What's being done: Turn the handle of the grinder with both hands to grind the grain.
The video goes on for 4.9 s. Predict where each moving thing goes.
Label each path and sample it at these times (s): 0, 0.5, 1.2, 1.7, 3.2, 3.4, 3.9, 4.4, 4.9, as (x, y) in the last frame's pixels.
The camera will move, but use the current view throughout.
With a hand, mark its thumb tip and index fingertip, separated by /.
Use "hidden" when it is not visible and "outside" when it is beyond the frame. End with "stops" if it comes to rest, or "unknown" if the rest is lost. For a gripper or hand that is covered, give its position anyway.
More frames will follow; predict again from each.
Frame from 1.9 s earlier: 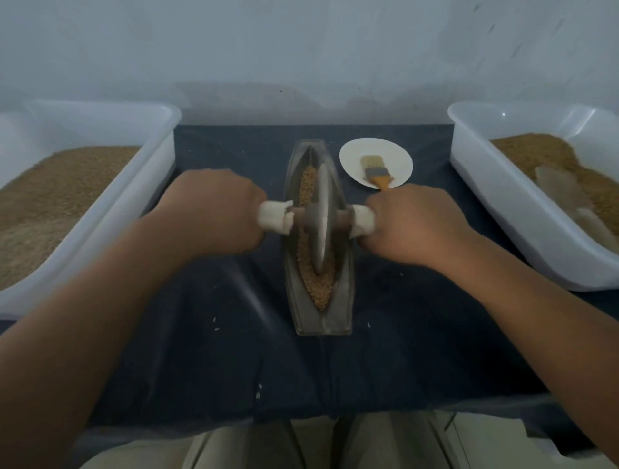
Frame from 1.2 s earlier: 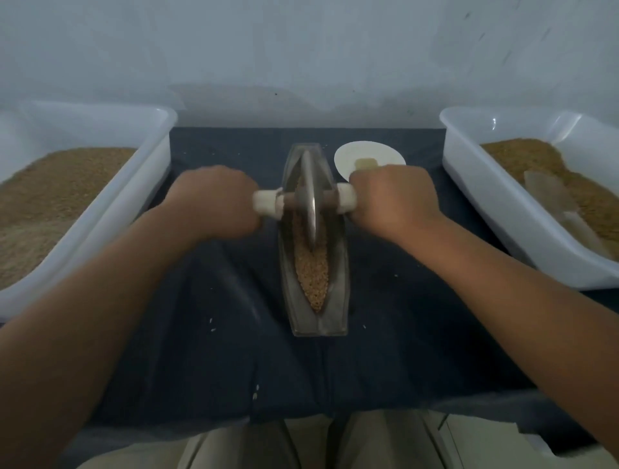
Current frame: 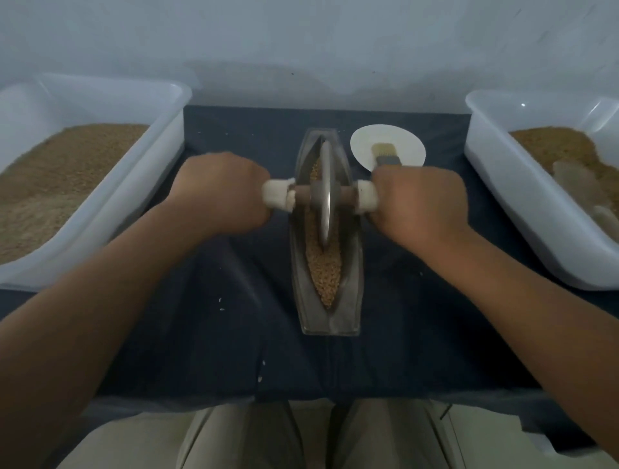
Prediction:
metal grinding wheel with white handles: (325, 194) (325, 212) (330, 199) (332, 224) (331, 173) (329, 170) (330, 170) (324, 211) (331, 212)
left hand: (267, 204)/(251, 202) (262, 222)/(240, 220) (264, 206)/(247, 204) (255, 231)/(234, 226) (274, 177)/(262, 173) (275, 175)/(262, 170) (273, 176)/(256, 172) (266, 223)/(243, 223) (263, 223)/(248, 217)
right hand: (380, 206)/(395, 202) (383, 222)/(402, 219) (380, 207)/(397, 206) (391, 244)/(410, 236) (378, 179)/(390, 182) (377, 176)/(390, 181) (383, 179)/(389, 179) (391, 222)/(407, 215) (387, 221)/(409, 221)

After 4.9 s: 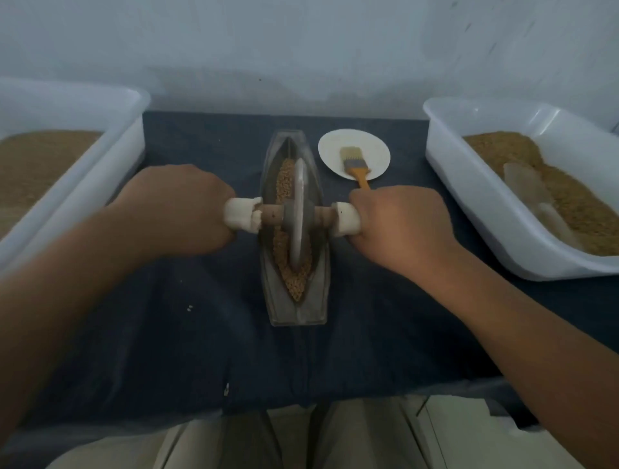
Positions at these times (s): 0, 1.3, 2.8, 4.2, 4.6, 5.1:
metal grinding wheel with white handles: (298, 216) (287, 174) (287, 218) (294, 221) (293, 168) (292, 171)
left hand: (229, 229)/(213, 223) (235, 190)/(219, 190) (227, 232)/(210, 228) (228, 233)/(206, 231) (244, 175)/(226, 176) (239, 183)/(222, 180)
right hand: (354, 223)/(373, 223) (350, 179)/(356, 178) (354, 227)/(368, 219) (355, 231)/(370, 225) (350, 175)/(355, 175) (346, 180)/(355, 180)

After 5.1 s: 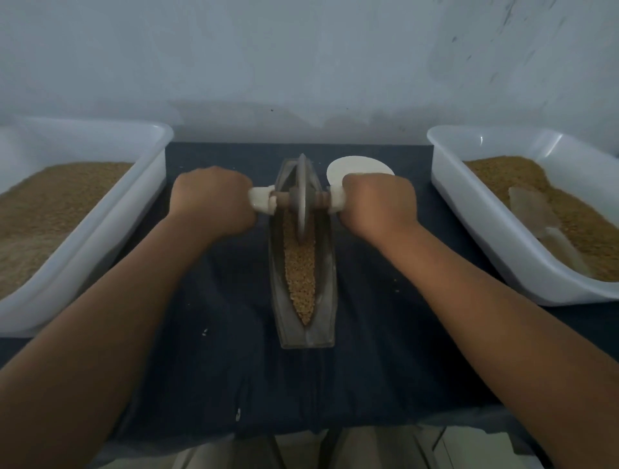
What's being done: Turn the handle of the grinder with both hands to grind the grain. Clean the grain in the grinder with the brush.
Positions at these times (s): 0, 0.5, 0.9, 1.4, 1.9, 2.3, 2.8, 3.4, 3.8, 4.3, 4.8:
metal grinding wheel with white handles: (302, 199) (303, 234) (307, 238) (304, 210) (302, 199) (304, 244) (302, 227) (302, 221) (293, 237) (286, 236) (276, 220)
brush with orange handle: (366, 192) (366, 192) (366, 192) (366, 192) (366, 192) (366, 192) (366, 192) (366, 192) (366, 192) (363, 192) (366, 146)
left hand: (253, 211)/(236, 209) (243, 243)/(226, 242) (243, 249)/(226, 245) (248, 217)/(236, 217) (249, 211)/(238, 208) (237, 256)/(224, 249) (245, 234)/(229, 234) (244, 228)/(231, 229) (245, 248)/(224, 251) (242, 251)/(221, 259) (243, 242)/(230, 249)
right hand: (353, 207)/(362, 207) (359, 241)/(369, 236) (361, 247)/(375, 243) (352, 216)/(363, 216) (354, 209)/(360, 208) (364, 260)/(376, 256) (361, 234)/(367, 232) (353, 227)/(362, 226) (352, 182)/(348, 154) (366, 223)/(364, 199) (372, 180)/(367, 170)

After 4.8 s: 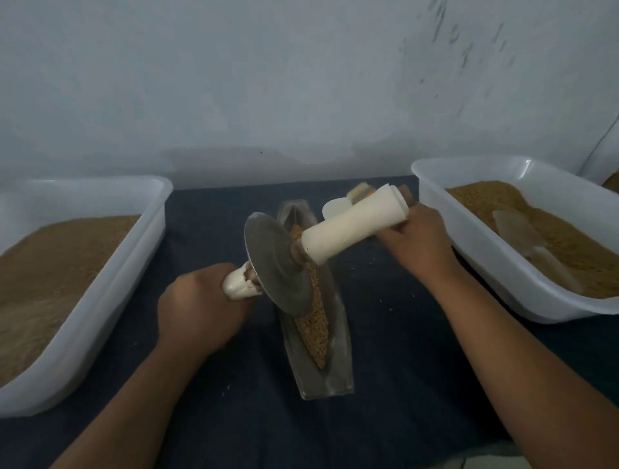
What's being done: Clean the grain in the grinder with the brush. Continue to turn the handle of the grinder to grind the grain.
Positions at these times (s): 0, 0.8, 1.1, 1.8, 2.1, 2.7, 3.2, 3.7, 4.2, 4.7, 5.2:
metal grinding wheel with white handles: (280, 263) (284, 269) (285, 270) (275, 256) (257, 239) (257, 238) (259, 237) (261, 237) (292, 262) (305, 278) (305, 249)
brush with orange handle: (366, 192) (325, 216) (338, 222) (362, 232) (335, 280) (336, 292) (337, 293) (382, 267) (383, 243) stops
left hand: (250, 287)/(238, 297) (251, 293)/(234, 304) (253, 293)/(238, 304) (256, 287)/(246, 281) (246, 279)/(236, 282) (245, 275)/(231, 288) (245, 277)/(230, 292) (244, 278)/(232, 289) (256, 287)/(241, 299) (253, 291)/(233, 297) (258, 269)/(241, 269)
right hand: (371, 219)/(366, 210) (330, 195)/(349, 213) (321, 227)/(339, 235) (396, 179)/(383, 208) (335, 226)/(343, 256) (334, 220)/(344, 252) (342, 236)/(351, 266) (424, 238)/(406, 252) (393, 267)/(392, 229) (350, 284)/(362, 269) (344, 248)/(356, 249)

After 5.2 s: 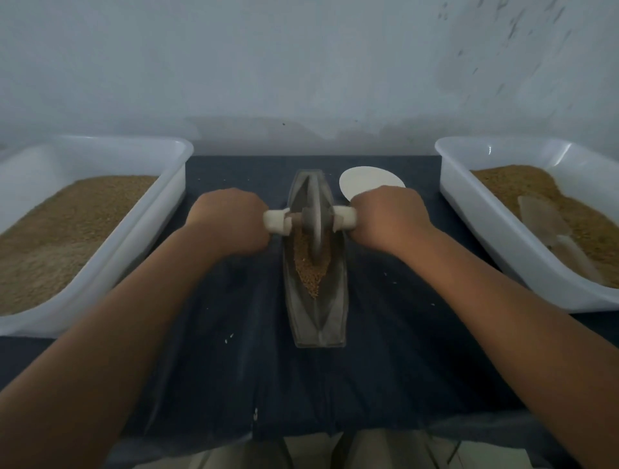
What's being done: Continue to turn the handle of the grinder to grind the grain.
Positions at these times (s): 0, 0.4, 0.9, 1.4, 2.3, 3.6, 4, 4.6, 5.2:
metal grinding wheel with white handles: (315, 219) (316, 211) (321, 229) (316, 248) (313, 221) (314, 221) (314, 245) (318, 231) (314, 232)
left hand: (268, 234)/(253, 233) (266, 221)/(254, 219) (264, 233)/(250, 232) (256, 270)/(243, 265) (264, 231)/(251, 232) (265, 227)/(251, 227) (260, 261)/(245, 254) (267, 236)/(252, 234) (264, 242)/(249, 239)
right hand: (355, 221)/(366, 222) (356, 216)/(368, 216) (364, 238)/(385, 238) (369, 251)/(394, 250) (367, 225)/(381, 224) (367, 225)/(380, 226) (372, 252)/(395, 250) (367, 236)/(388, 237) (372, 239)/(388, 237)

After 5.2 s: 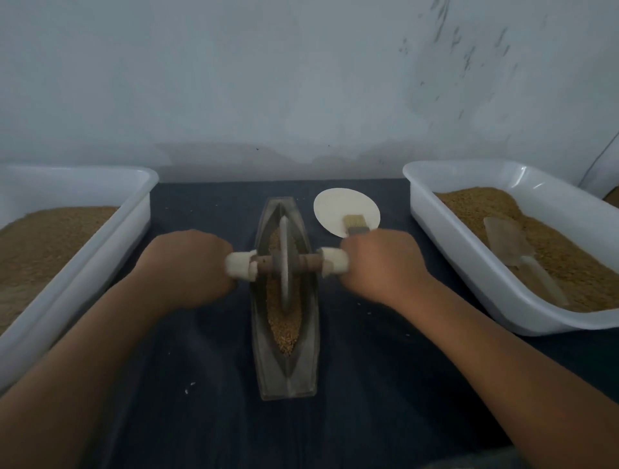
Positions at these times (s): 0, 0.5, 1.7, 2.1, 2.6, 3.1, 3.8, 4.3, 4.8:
metal grinding wheel with white handles: (285, 263) (284, 244) (286, 249) (282, 279) (286, 247) (280, 264) (283, 247) (287, 275) (287, 291)
left hand: (233, 276)/(217, 272) (238, 255)/(223, 256) (234, 264)/(222, 259) (225, 299)/(212, 290) (237, 258)/(223, 256) (226, 295)/(212, 294) (238, 253)/(221, 255) (232, 281)/(215, 279) (224, 305)/(208, 299)
right hand: (345, 267)/(361, 265) (340, 245)/(349, 245) (339, 253)/(353, 255) (351, 284)/(367, 283) (338, 252)/(352, 254) (338, 259)/(349, 253) (344, 253)/(352, 250) (349, 281)/(364, 279) (352, 299)/(368, 296)

